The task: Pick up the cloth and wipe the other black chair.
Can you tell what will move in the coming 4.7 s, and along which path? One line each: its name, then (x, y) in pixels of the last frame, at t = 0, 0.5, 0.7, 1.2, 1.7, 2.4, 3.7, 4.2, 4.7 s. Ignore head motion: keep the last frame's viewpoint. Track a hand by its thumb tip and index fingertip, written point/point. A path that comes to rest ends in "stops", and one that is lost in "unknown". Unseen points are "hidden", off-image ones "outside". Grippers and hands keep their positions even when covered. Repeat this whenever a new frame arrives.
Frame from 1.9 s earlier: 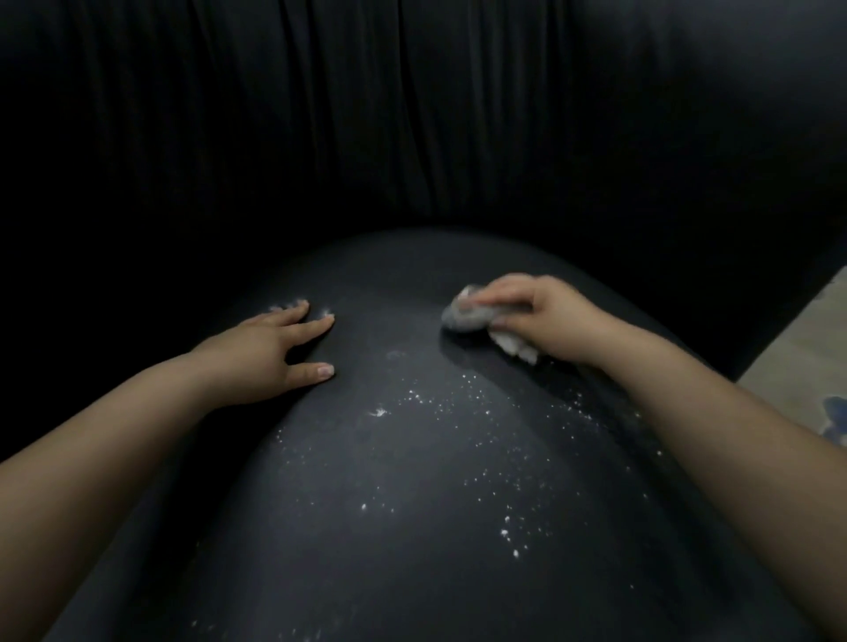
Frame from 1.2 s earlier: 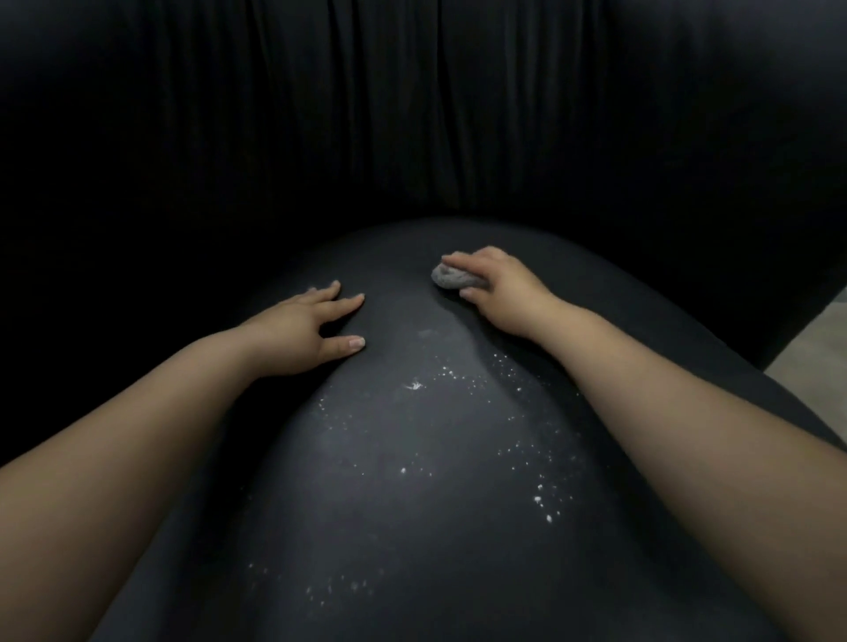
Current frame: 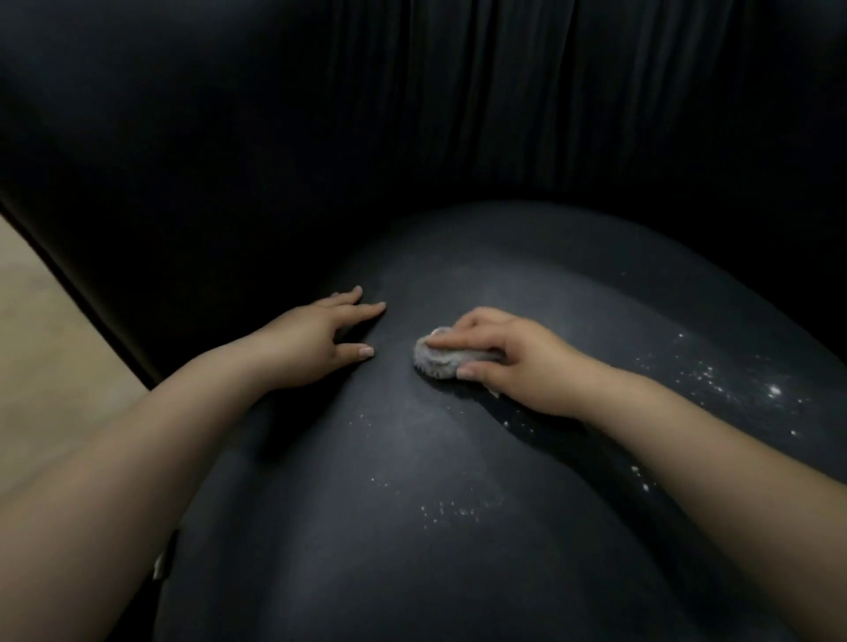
grey cloth: (447, 360) (437, 367) (377, 320) (373, 342) (397, 366) (346, 428) (580, 361) (629, 342) (626, 421)
left hand: (374, 348)/(388, 296) (344, 341)/(371, 304) (315, 346)/(337, 300) (331, 398)/(314, 339) (320, 415)/(317, 356) (316, 454)/(316, 367) (466, 445)/(433, 351) (509, 413)/(461, 328) (578, 398)/(518, 321)
right hand: (455, 367)/(426, 337) (445, 365)/(415, 337) (385, 326)/(364, 295) (374, 354)/(358, 319) (396, 366)/(371, 323) (353, 444)/(325, 384) (581, 366)/(580, 315) (626, 338)/(629, 292) (617, 426)/(615, 370)

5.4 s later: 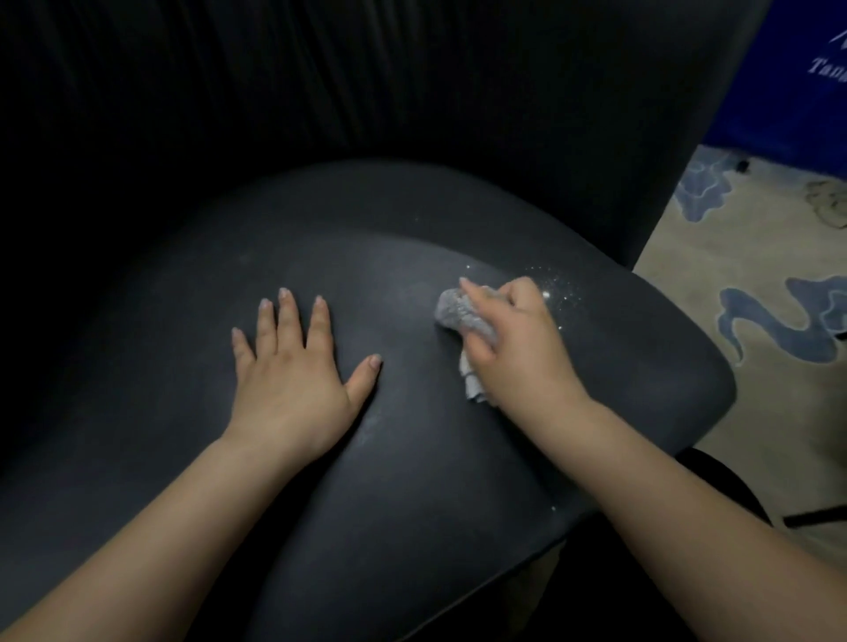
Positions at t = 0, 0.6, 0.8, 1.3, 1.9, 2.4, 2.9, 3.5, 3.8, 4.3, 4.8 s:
grey cloth: (466, 320) (563, 279) (522, 290) (538, 231) (441, 270) (416, 209) (470, 288) (518, 378) (536, 352) (516, 426) (612, 430)
left hand: (374, 351)/(315, 290) (441, 324)/(404, 263) (446, 316)/(413, 257) (413, 291)/(384, 242) (408, 294)/(384, 246) (406, 295)/(383, 249) (408, 295)/(382, 247) (409, 295)/(383, 249) (407, 296)/(384, 249) (409, 297)/(382, 250) (435, 345)/(412, 277)
right hand: (456, 326)/(454, 277) (558, 276)/(559, 242) (519, 283)/(513, 246) (531, 228)/(529, 198) (440, 272)/(419, 241) (416, 216)/(395, 191) (471, 295)/(442, 269) (529, 381)/(487, 351) (544, 368)/(519, 325) (529, 447)/(508, 382) (606, 437)/(620, 383)

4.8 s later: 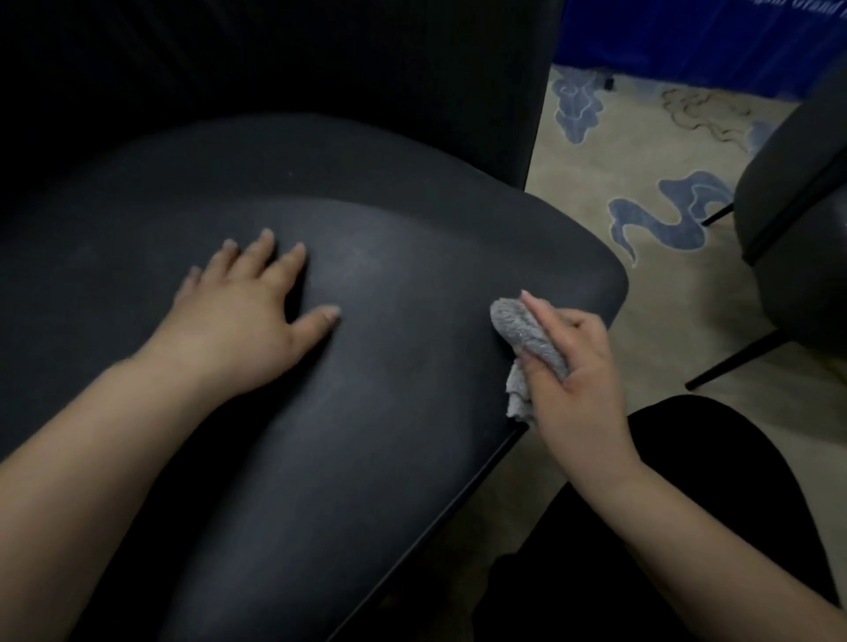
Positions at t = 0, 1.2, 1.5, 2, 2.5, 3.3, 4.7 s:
grey cloth: (525, 343) (372, 234) (302, 234) (287, 152) (320, 178) (277, 199) (197, 206)
left hand: (335, 302)/(298, 238) (266, 261)/(224, 215) (263, 264)/(224, 215) (259, 261)/(219, 212) (260, 259)/(220, 212) (186, 335)/(134, 267) (114, 396)/(10, 332)
right hand: (521, 351)/(524, 296) (375, 233)/(356, 188) (301, 228)/(272, 196) (286, 149)/(266, 128) (327, 172)/(301, 155) (281, 191)/(263, 166) (194, 212)/(160, 170)

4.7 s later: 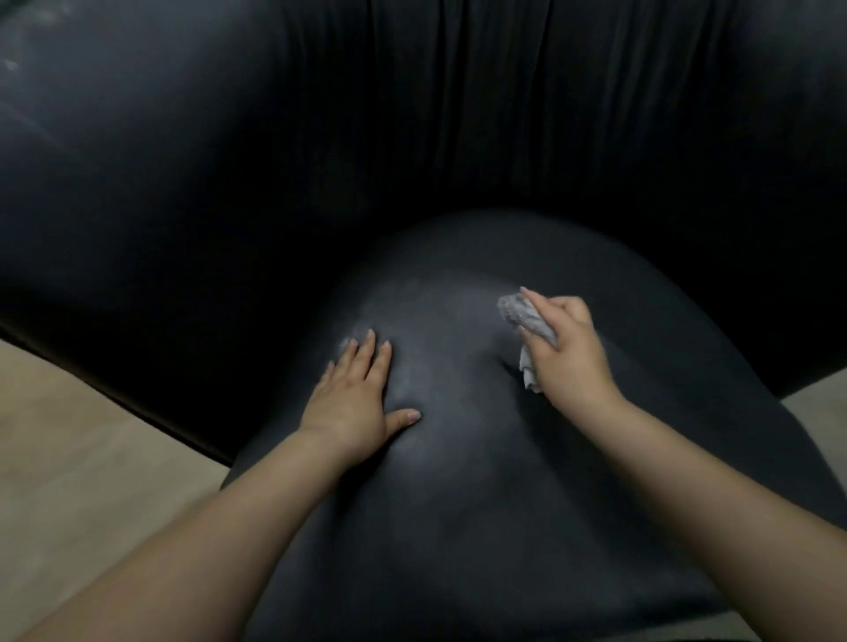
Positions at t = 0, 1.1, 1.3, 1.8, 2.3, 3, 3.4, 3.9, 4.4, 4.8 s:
grey cloth: (527, 323) (229, 25) outside (6, 15) (73, 67) outside outside outside outside outside
left hand: (419, 407)/(385, 334) outside outside outside (40, 36)/outside (58, 11)/outside (60, 12)/outside outside outside outside
right hand: (524, 327)/(518, 290) (217, 3)/outside outside outside (69, 67)/(133, 21) outside outside outside outside outside

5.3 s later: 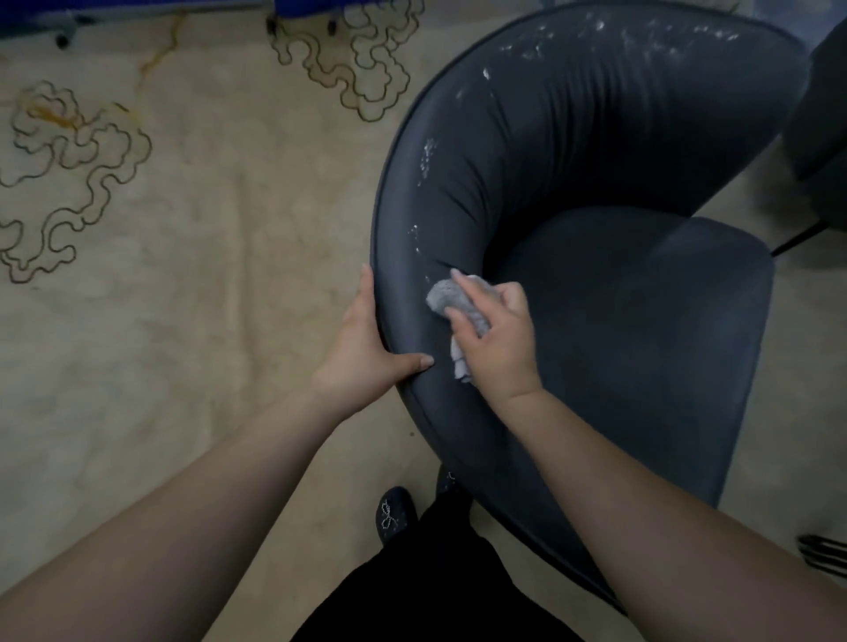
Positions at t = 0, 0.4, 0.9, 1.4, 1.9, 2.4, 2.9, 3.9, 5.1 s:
grey cloth: (457, 308) (458, 277) (447, 235) (462, 217) (453, 168) (434, 168) (494, 111) (527, 61) (604, 22)
left hand: (435, 358)/(370, 260) (431, 339)/(362, 238) (402, 277)/(371, 180) (399, 264)/(388, 161) (408, 233)/(392, 137) (393, 204)/(400, 129) (419, 165)/(424, 84) (471, 84)/(502, 36) (536, 36)/outside
right hand: (452, 308)/(456, 268) (460, 277)/(466, 239) (445, 228)/(457, 195) (461, 212)/(475, 179) (452, 163)/(469, 129) (433, 170)/(448, 132) (485, 106)/(510, 80) (525, 54)/(548, 30) (597, 17)/outside

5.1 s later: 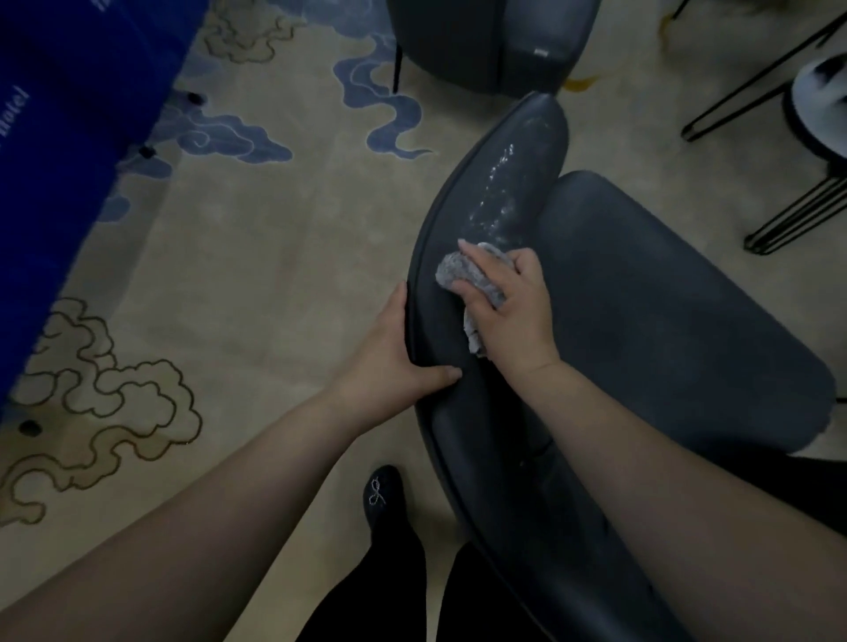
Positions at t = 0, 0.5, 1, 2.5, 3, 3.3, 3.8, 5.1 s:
grey cloth: (468, 279) (472, 238) (487, 200) (514, 162) (542, 126) (517, 167) (518, 219) (514, 312)
left hand: (461, 370)/(447, 280) (460, 333)/(437, 245) (485, 262)/(457, 192) (492, 223)/(441, 176) (494, 220)/(440, 175) (495, 219)/(438, 173) (487, 212)/(440, 175) (483, 207)/(443, 177)
right hand: (456, 282)/(460, 242) (463, 239)/(469, 203) (480, 199)/(488, 166) (506, 160)/(517, 132) (538, 120)/(552, 102) (509, 165)/(521, 136) (510, 220)/(527, 189) (501, 313)/(513, 276)

